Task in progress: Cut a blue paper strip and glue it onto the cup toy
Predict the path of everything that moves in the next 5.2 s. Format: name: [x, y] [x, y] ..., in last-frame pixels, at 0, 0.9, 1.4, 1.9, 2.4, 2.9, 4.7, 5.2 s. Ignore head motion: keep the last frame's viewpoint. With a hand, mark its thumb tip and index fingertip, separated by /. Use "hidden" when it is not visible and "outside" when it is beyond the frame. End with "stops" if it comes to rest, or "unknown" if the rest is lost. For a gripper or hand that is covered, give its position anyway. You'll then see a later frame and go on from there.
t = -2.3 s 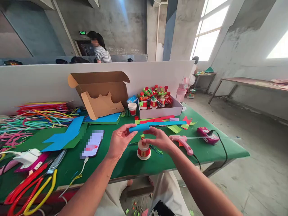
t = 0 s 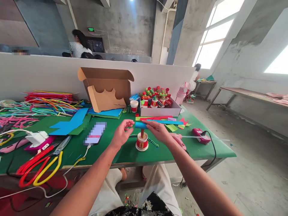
left hand: [135, 126]/[135, 122] [145, 130]/[145, 129] [145, 130]/[145, 129] [145, 130]/[144, 129] [142, 130]/[140, 124] [131, 126]/[127, 116] [129, 183]/[128, 184] unknown
right hand: [146, 125]/[141, 121] [146, 126]/[140, 121] [145, 126]/[140, 122] [145, 127]/[140, 122] [145, 124]/[142, 119] [152, 119]/[147, 117] [138, 121]/[137, 122] [144, 128]/[143, 128]

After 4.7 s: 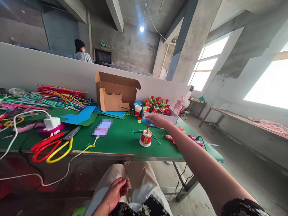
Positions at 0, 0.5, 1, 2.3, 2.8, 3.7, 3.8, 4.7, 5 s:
pink hot glue gun: [170, 138] [170, 138] [170, 138] [170, 138] [170, 138] [173, 140] [176, 138] [171, 128] [169, 128]
right hand: [145, 118]/[143, 120] [150, 125]/[148, 126] [150, 127]/[147, 124] [145, 135]/[152, 128] [144, 138]/[146, 131] [174, 143]/[176, 143] [176, 141]/[176, 141] [171, 133]/[169, 133] [168, 132]/[168, 133]

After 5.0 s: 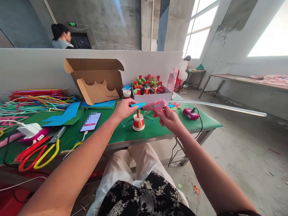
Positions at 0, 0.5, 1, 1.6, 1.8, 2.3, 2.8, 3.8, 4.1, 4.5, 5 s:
pink hot glue gun: [157, 106] [156, 107] [156, 107] [156, 107] [155, 107] [156, 107] [163, 106] [176, 120] stops
right hand: [155, 111]/[157, 112] [155, 113]/[156, 113] [156, 113]/[157, 113] [156, 114]/[156, 110] [156, 114]/[155, 105] [156, 114]/[156, 105] [162, 109]/[163, 110] [145, 119]/[148, 110] [135, 122]/[137, 114] [136, 112]/[137, 111] [135, 111]/[137, 115]

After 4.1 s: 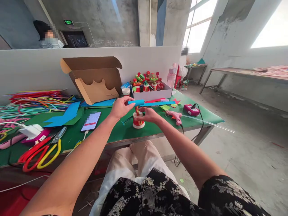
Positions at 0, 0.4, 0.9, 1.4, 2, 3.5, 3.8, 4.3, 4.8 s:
left hand: [135, 104]/[135, 101] [135, 103]/[136, 100] [135, 104]/[137, 101] [136, 106]/[138, 102] [136, 106]/[138, 102] [126, 100]/[124, 94] [127, 106]/[125, 102] [133, 105]/[135, 101] [111, 108]/[115, 106]
right hand: [135, 120]/[137, 112] [135, 110]/[136, 109] [134, 109]/[137, 113] [135, 110]/[137, 112] [135, 109]/[137, 111] [143, 109]/[143, 106] [143, 98]/[142, 93] [143, 102]/[140, 100] [138, 119]/[143, 112]

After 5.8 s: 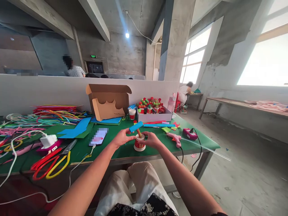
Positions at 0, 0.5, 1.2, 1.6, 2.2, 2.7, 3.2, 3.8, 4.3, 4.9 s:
left hand: [137, 136]/[135, 133] [143, 132]/[140, 132] [145, 135]/[143, 133] [145, 135]/[143, 133] [144, 134]/[143, 132] [138, 137]/[138, 124] [139, 132]/[138, 127] [142, 130]/[144, 128] [140, 131]/[144, 127] [136, 132]/[139, 120]
right hand: [138, 142]/[139, 136] [138, 142]/[138, 136] [139, 143]/[138, 135] [139, 143]/[138, 136] [138, 143]/[138, 134] [142, 141]/[143, 130] [140, 144]/[141, 132] [138, 141]/[137, 136] [139, 141]/[138, 135] [139, 140]/[138, 134]

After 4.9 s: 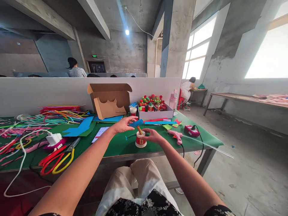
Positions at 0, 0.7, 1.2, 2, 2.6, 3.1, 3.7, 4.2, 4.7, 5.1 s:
blue paper roll: [136, 124] [140, 123] [139, 123] [139, 124] [139, 123] [137, 124] [135, 125] [135, 126] [143, 111] [144, 116]
red and white cup toy with spring arms: [141, 139] [140, 139] [140, 139] [140, 139] [140, 139] [140, 139] [140, 139] [140, 139] [132, 119] [134, 122]
left hand: [135, 129]/[139, 118] [138, 127]/[137, 118] [142, 129]/[141, 128] [141, 129]/[141, 127] [141, 129]/[140, 128] [135, 128]/[134, 122] [119, 142]/[121, 139] [119, 142]/[122, 139] [122, 108]/[122, 109] [126, 114]/[125, 115]
right hand: [139, 138]/[139, 131] [141, 124]/[139, 120] [140, 124]/[139, 120] [140, 125]/[139, 121] [140, 124]/[140, 120] [145, 120]/[144, 119] [148, 162]/[147, 168] [137, 141]/[140, 134] [130, 122]/[133, 115] [132, 124]/[136, 118]

